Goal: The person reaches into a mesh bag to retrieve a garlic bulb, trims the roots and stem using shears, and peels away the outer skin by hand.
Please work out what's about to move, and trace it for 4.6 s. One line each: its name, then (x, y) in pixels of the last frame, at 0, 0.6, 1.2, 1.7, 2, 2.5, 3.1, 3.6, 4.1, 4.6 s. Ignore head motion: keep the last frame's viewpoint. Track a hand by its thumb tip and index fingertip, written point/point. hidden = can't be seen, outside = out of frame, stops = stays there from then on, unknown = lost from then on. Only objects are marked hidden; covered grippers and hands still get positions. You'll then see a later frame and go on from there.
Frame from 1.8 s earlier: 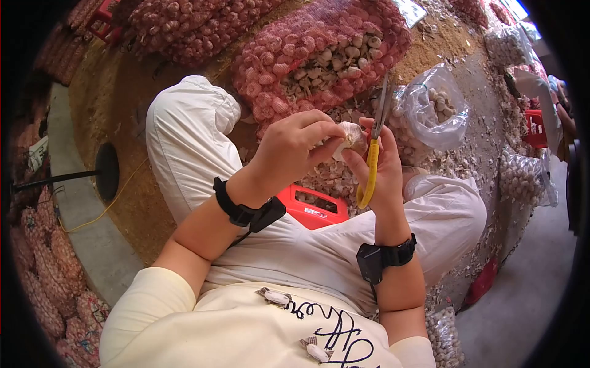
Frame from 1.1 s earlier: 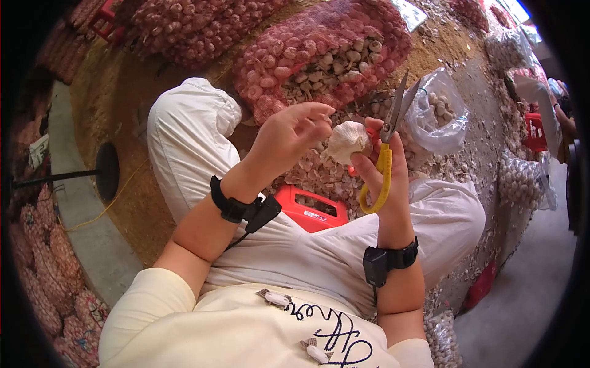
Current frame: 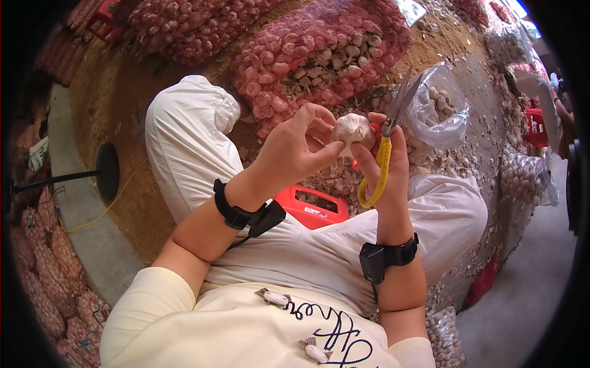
shears with yellow and red handles: (384, 138) (388, 138) (387, 140) (381, 142) (388, 137) (388, 135) (390, 137) (396, 138) (404, 133) (396, 138)
left hand: (335, 143)/(332, 123) (338, 139)/(334, 128) (326, 124)/(327, 114) (340, 136)/(343, 124) (340, 136)/(343, 116) (347, 154)/(348, 111) (348, 165)/(350, 113) (342, 155)/(349, 120) (346, 150)/(335, 95) (348, 165)/(353, 114)
right hand: (353, 146)/(371, 116) (356, 144)/(375, 116) (356, 142)/(376, 118) (351, 147)/(374, 120) (359, 140)/(374, 118) (368, 141)/(369, 115) (368, 157)/(363, 126) (366, 144)/(381, 120) (379, 135)/(389, 116) (370, 147)/(378, 121)

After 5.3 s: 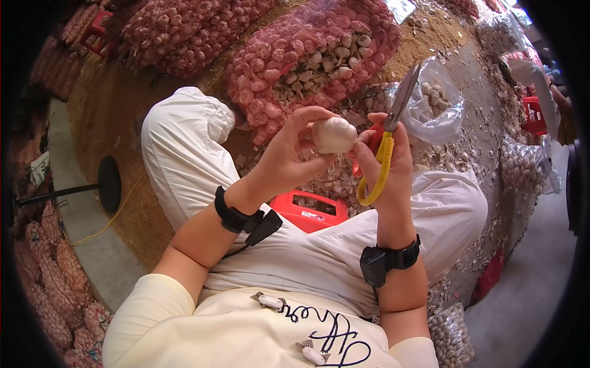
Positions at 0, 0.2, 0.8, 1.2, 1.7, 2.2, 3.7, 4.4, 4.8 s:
white garlic bulb: (335, 135) (329, 133) (334, 140) (331, 148) (327, 146) (330, 153) (330, 135) (328, 139) (331, 146)
shears with yellow and red handles: (385, 134) (394, 130) (385, 139) (384, 138) (374, 139) stops
left hand: (331, 160)/(330, 111) (323, 157)/(324, 106) (328, 163)/(333, 113) (330, 160)/(341, 128) (329, 165)/(338, 123) (324, 158)/(339, 130) (328, 140)/(322, 116) (321, 135)/(327, 117) (318, 133)/(331, 122)
right hand: (358, 143)/(372, 116) (365, 137)/(380, 113) (356, 149)/(370, 115) (357, 149)/(368, 119) (346, 151)/(360, 118) (354, 147)/(365, 120) (349, 145)/(365, 118) (346, 151)/(360, 116) (353, 148)/(363, 119)

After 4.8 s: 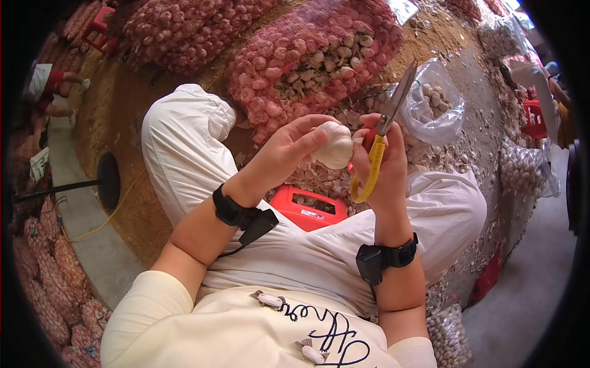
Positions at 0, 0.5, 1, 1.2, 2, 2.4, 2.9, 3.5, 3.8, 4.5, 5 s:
white garlic bulb: (332, 144) (330, 132) (332, 136) (330, 135) (335, 143) (326, 130) (336, 147) (334, 146) (336, 139) (340, 136) (340, 135)
shears with yellow and red handles: (379, 137) (374, 135) (380, 136) (376, 135) (383, 134) (381, 129) (366, 137) (359, 138) (364, 135) (373, 130) (374, 131)
left hand: (320, 131)/(333, 120) (316, 125)/(325, 111) (315, 124)/(329, 113) (317, 127)/(326, 113) (318, 125)/(341, 125) (320, 128)/(335, 111) (334, 170)/(338, 115) (332, 155)/(335, 129) (329, 151)/(334, 133) (330, 163)/(329, 145) (324, 154)/(324, 143)
right hand: (355, 147)/(364, 118) (344, 148)/(364, 117) (352, 149)/(364, 117) (349, 148)/(363, 116) (358, 142)/(370, 117) (371, 131)/(369, 113) (357, 136)/(343, 128) (357, 136)/(335, 132) (357, 133)/(344, 124) (352, 142)/(353, 115) (352, 140)/(356, 116)

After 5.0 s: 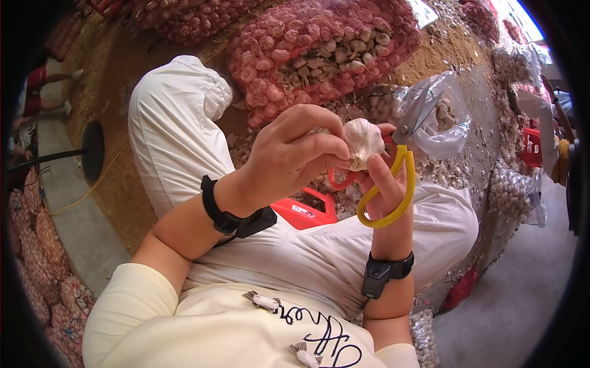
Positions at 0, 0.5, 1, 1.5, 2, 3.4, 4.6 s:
white garlic bulb: (360, 144) (359, 143) (387, 133) (360, 142) (354, 138) (358, 144) (358, 142)
shears with yellow and red handles: (396, 145) (396, 146) (413, 146) (393, 144) (386, 142) (375, 148) (380, 147)
left hand: (338, 161)/(344, 151) (338, 149)/(341, 142) (333, 149)/(339, 145) (343, 155)/(363, 128) (334, 154)/(351, 118) (333, 152)/(355, 122) (340, 143)/(345, 118)
right hand: (374, 153)/(377, 124) (374, 151)/(373, 125) (410, 141)/(395, 124) (386, 145)/(365, 125) (377, 139)/(360, 125) (383, 140)/(348, 133) (367, 151)/(345, 145)

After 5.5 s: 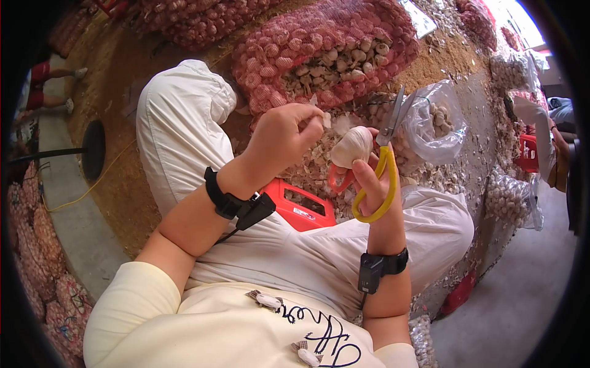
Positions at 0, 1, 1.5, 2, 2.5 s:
white garlic bulb: (352, 148) (360, 156) (357, 147) (346, 140) (336, 132)
shears with yellow and red handles: (381, 148) (391, 153) (386, 153) (384, 153) (407, 147)
left hand: (321, 121)/(322, 114) (334, 128)/(331, 126) (353, 164)/(360, 127) (343, 135)/(350, 121) (321, 108)/(342, 122)
right hand: (354, 161)/(357, 136) (355, 181)/(368, 131) (348, 169)/(375, 127) (352, 164)/(372, 127) (381, 152)/(389, 129)

